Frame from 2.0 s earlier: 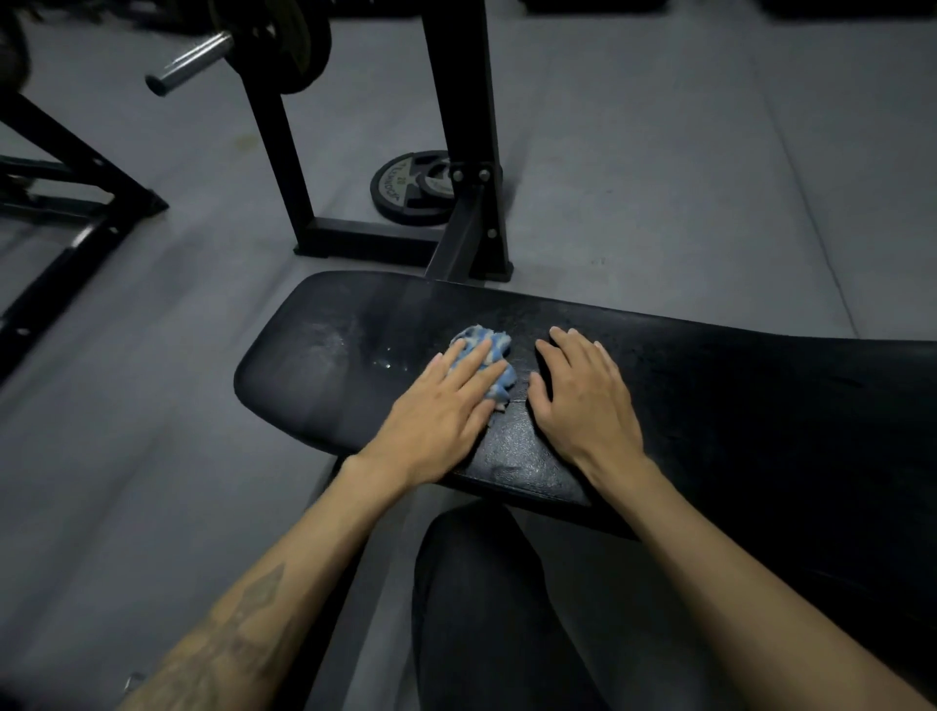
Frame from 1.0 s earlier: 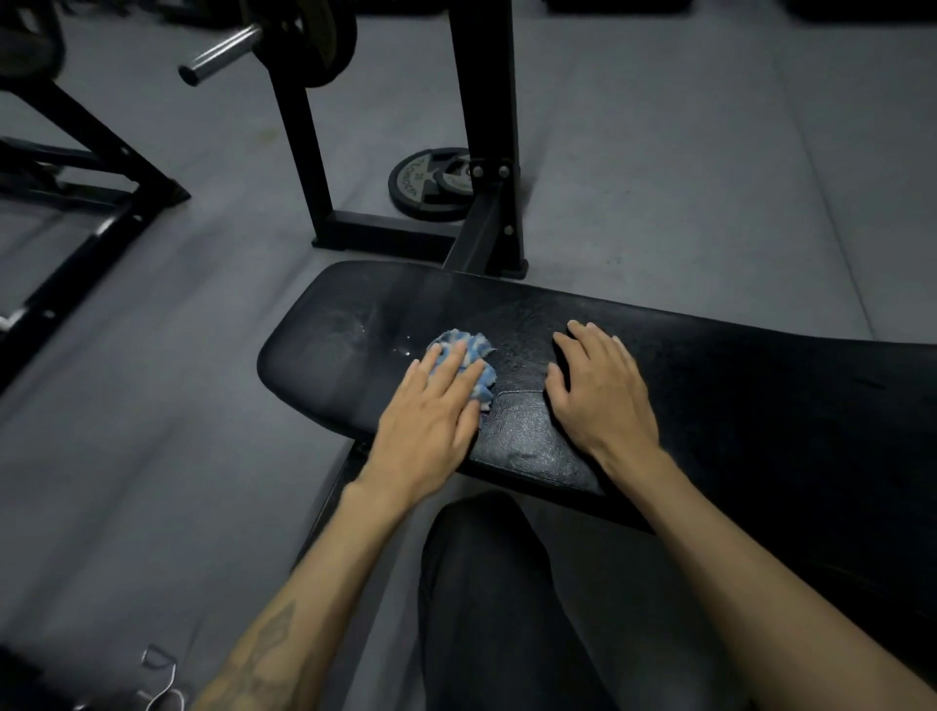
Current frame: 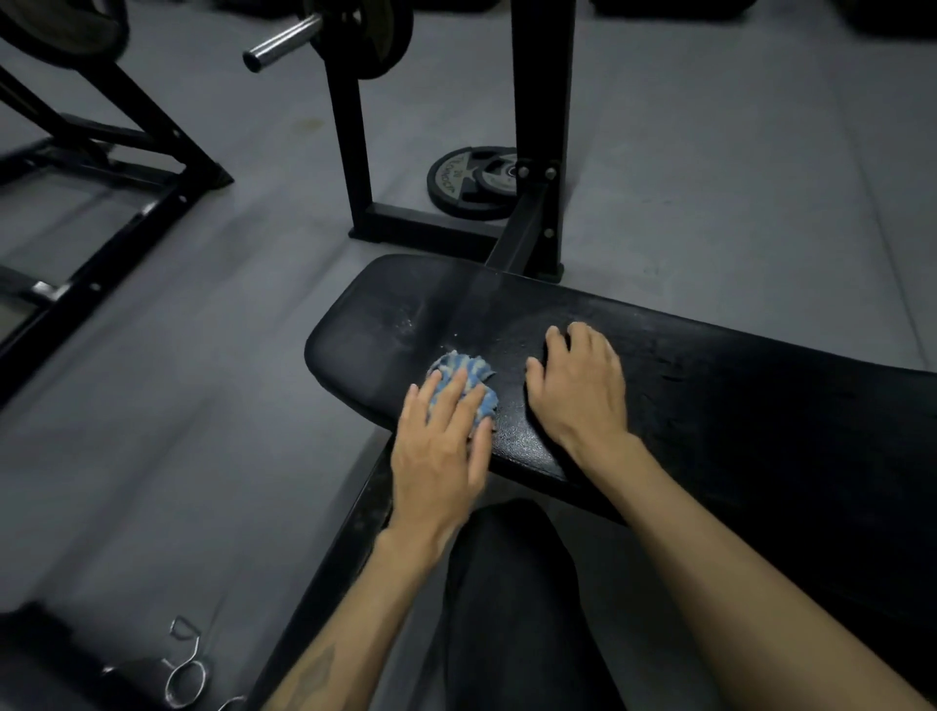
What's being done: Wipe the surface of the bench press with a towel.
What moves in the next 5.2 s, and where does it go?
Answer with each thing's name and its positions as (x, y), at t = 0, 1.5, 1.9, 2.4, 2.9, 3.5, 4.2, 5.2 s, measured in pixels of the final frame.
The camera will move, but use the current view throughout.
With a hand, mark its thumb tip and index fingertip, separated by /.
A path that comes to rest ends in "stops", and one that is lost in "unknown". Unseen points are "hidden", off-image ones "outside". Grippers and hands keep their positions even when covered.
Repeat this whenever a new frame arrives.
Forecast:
blue and white zigzag towel: (463, 386) (449, 335) (458, 322) (469, 305) (497, 299) (478, 269) (425, 269) (434, 321)
left hand: (481, 418)/(475, 385) (462, 360)/(458, 330) (472, 342)/(468, 308) (486, 329)/(482, 299) (507, 324)/(511, 296) (494, 286)/(489, 259) (436, 287)/(433, 259) (434, 348)/(445, 320)
right hand: (538, 360)/(559, 339) (520, 369)/(520, 343) (521, 368)/(520, 343) (521, 366)/(524, 338) (519, 365)/(525, 339) (517, 365)/(525, 337) (480, 371)/(501, 342) (473, 369)/(485, 336)

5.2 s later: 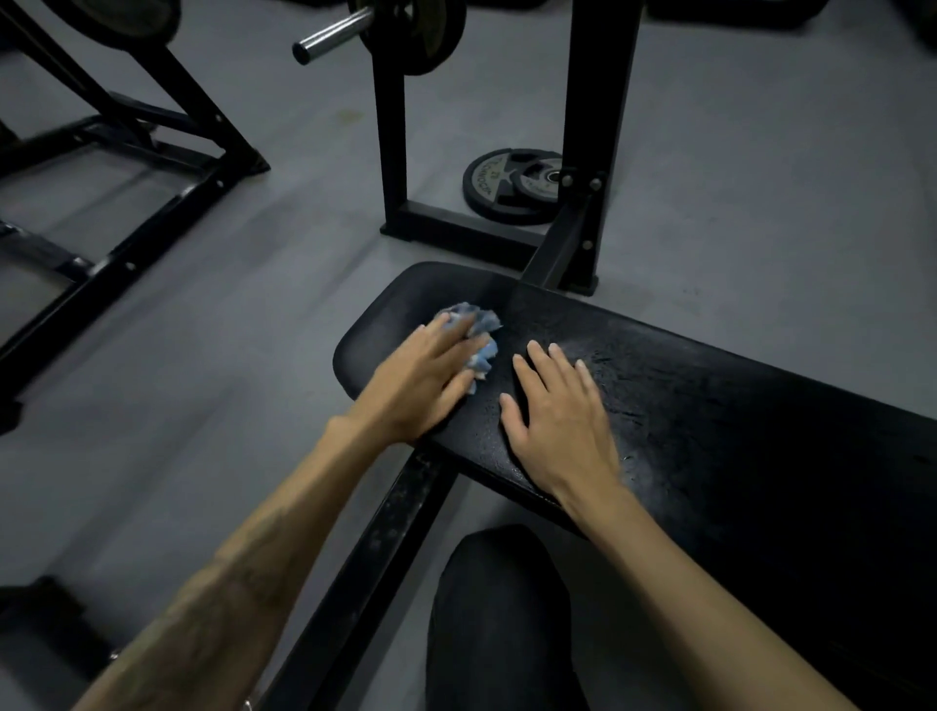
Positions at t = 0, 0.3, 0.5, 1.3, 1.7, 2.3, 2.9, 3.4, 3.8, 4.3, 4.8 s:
blue and white zigzag towel: (470, 337) (458, 341) (427, 334) (435, 378) (405, 362) (378, 323) (415, 315) (421, 281) (434, 270) (437, 271) (414, 300)
left hand: (469, 367)/(481, 337) (466, 374)/(478, 341) (428, 368)/(437, 336) (433, 408)/(443, 379) (401, 397)/(410, 366) (397, 344)/(393, 322) (420, 340)/(426, 313) (433, 299)/(422, 269) (461, 290)/(448, 262) (445, 287)/(440, 270) (417, 315)/(410, 302)
right hand: (509, 394)/(523, 358) (508, 394)/(522, 356) (511, 392)/(522, 357) (474, 392)/(478, 364) (465, 392)/(472, 362) (463, 391)/(470, 358) stops

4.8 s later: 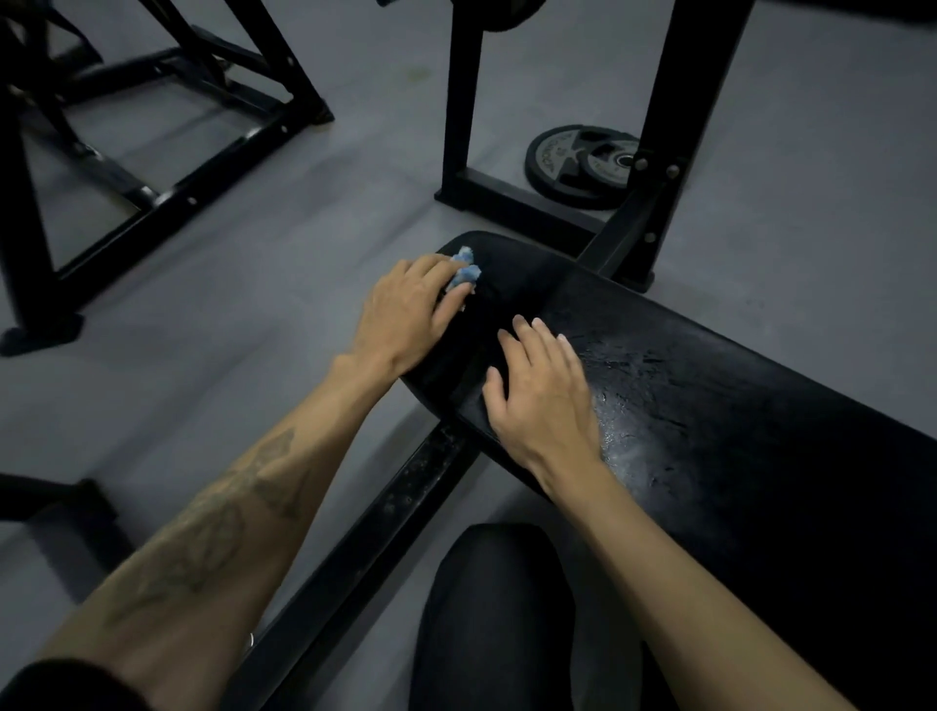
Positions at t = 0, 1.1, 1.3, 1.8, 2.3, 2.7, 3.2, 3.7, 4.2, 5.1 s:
blue and white zigzag towel: (464, 270) (437, 317) (433, 282) (482, 170) hidden hidden hidden hidden hidden hidden
left hand: (464, 286)/(459, 272) (438, 340)/(430, 331) (436, 306)/(426, 297) (471, 161)/(451, 174) unknown
right hand: (496, 368)/(509, 334) (490, 390)/(510, 328) (503, 377)/(524, 302) (595, 299)/(635, 162) unknown

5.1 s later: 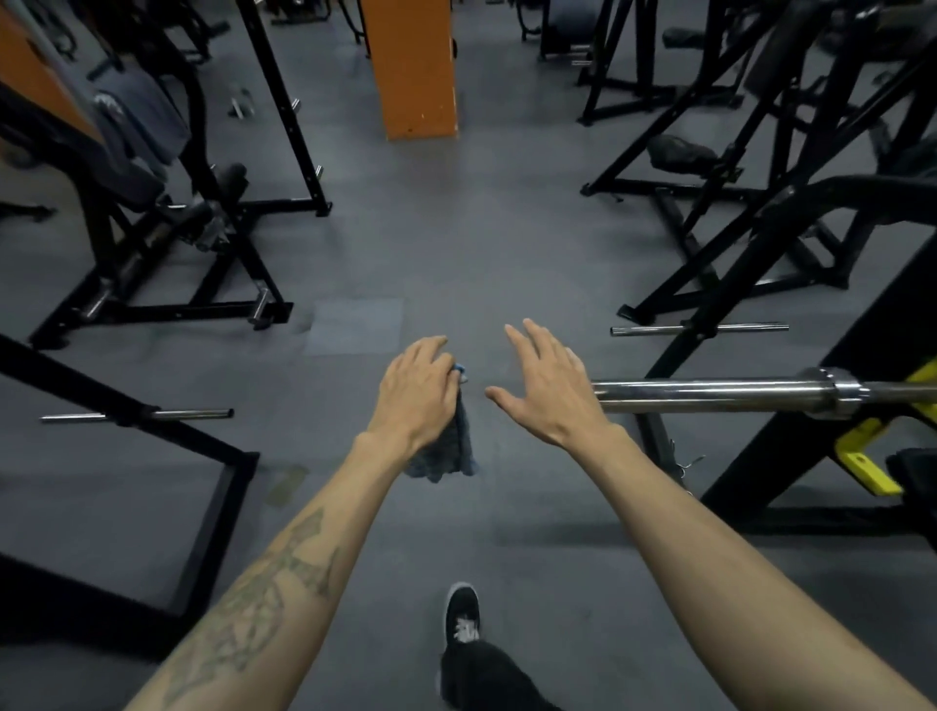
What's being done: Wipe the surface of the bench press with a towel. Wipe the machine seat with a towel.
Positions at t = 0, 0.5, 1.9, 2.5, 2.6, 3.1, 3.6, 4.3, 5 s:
blue and white zigzag towel: (445, 437) (421, 332) (557, 128) (593, 131) (608, 131) (666, 128) (663, 152) stops
left hand: (453, 371)/(448, 375) (423, 293)/(420, 302) (558, 108)/(559, 114) (606, 105)/(604, 110) (619, 111)/(615, 116) (668, 127)/(667, 132) (659, 146)/(665, 145) stops
right hand: (488, 386)/(514, 324) (464, 323)/(493, 275) (575, 120)/(601, 100) (616, 120)/(634, 103) (625, 129)/(642, 114) (661, 143)/(676, 134) (660, 154)/(669, 152) stops

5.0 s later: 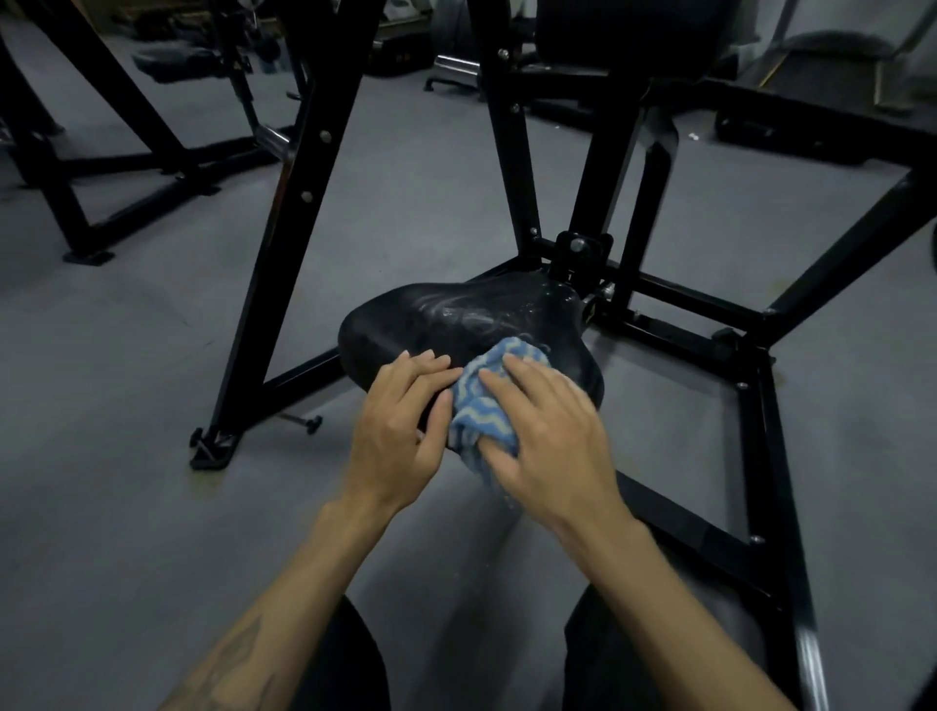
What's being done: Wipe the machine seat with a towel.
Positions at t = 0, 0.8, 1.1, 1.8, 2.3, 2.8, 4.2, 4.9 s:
blue and white zigzag towel: (490, 399) (530, 427) (530, 434) (549, 436) (544, 435) (551, 433) (525, 424) (491, 410)
left hand: (441, 389)/(451, 369) (455, 390)/(457, 374) (479, 375)/(480, 375) (472, 379)/(480, 372) (471, 379)/(480, 371) (471, 379)/(480, 372) (435, 400)/(452, 369) (395, 395)/(403, 370)
right hand: (485, 428)/(495, 378) (548, 420)/(550, 369) (550, 431)/(565, 378) (557, 437)/(572, 392) (553, 416)/(575, 387) (578, 396)/(594, 367) (515, 422)/(527, 380) (456, 436)/(441, 359)

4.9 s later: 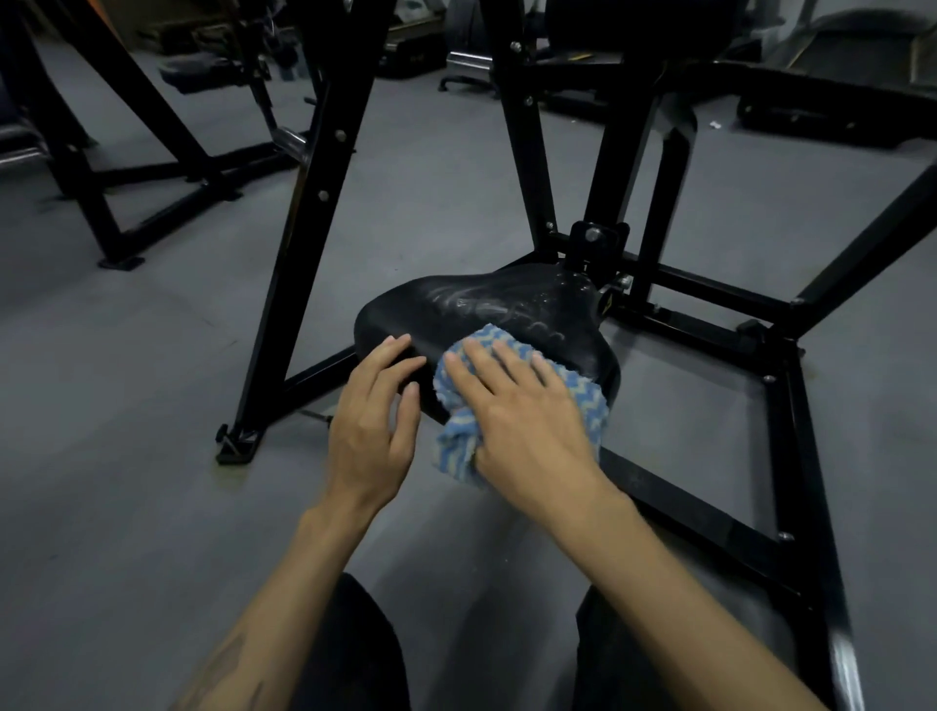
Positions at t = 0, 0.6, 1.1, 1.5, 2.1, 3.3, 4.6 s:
blue and white zigzag towel: (505, 399) (507, 393) (496, 391) (483, 385) (458, 365) (493, 388) (554, 355)
left hand: (409, 384)/(418, 360) (376, 382)/(377, 346) (364, 383)/(361, 347) (370, 384)/(361, 341) (344, 380)/(349, 347) (408, 359)/(414, 330) (474, 369)/(482, 359)
right hand: (470, 425)/(455, 348) (446, 416)/(430, 339) (432, 407)/(429, 329) (414, 405)/(404, 327) (365, 366)/(356, 298) (478, 399)/(470, 327) (574, 337)/(572, 330)

